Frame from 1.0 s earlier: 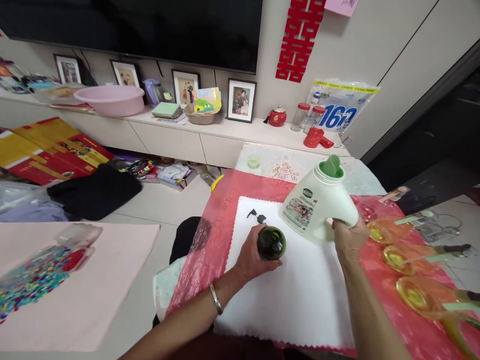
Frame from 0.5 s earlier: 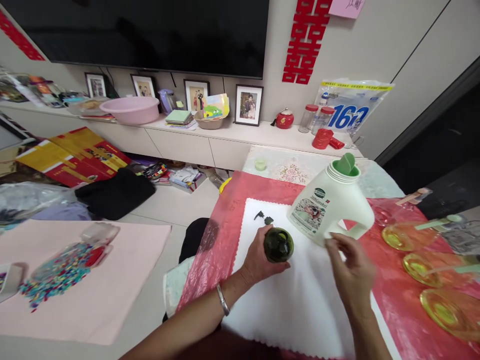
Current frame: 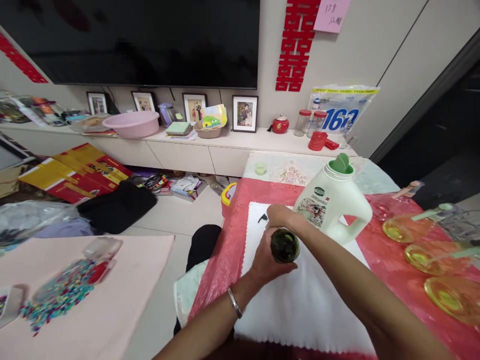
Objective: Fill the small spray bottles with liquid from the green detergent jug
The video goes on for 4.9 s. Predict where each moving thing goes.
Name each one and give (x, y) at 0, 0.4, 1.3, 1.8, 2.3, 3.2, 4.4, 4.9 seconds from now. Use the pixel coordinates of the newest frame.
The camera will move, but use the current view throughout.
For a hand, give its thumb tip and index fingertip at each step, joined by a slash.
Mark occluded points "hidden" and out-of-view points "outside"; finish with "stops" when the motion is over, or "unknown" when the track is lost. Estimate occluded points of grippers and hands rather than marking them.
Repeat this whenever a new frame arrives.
dark green small bottle: (284, 246) (279, 241) (283, 247) (287, 251) (284, 252) (283, 251) (290, 254) (288, 253)
dark spray pump head with tube: (264, 217) (295, 195) (372, 251) (352, 226) (297, 234) (293, 239) stops
left hand: (298, 268)/(278, 229) (291, 259)/(271, 225) (292, 262)/(274, 228) (300, 275)/(282, 232) (296, 274)/(280, 231) (293, 267)/(281, 232) (292, 244)/(290, 238) (289, 250)/(285, 238)
right hand: (262, 221)/(269, 217) (291, 204)/(292, 202) (369, 254)/(371, 247) (342, 234)/(347, 224) (297, 237)/(294, 233) (293, 246)/(292, 237) stops

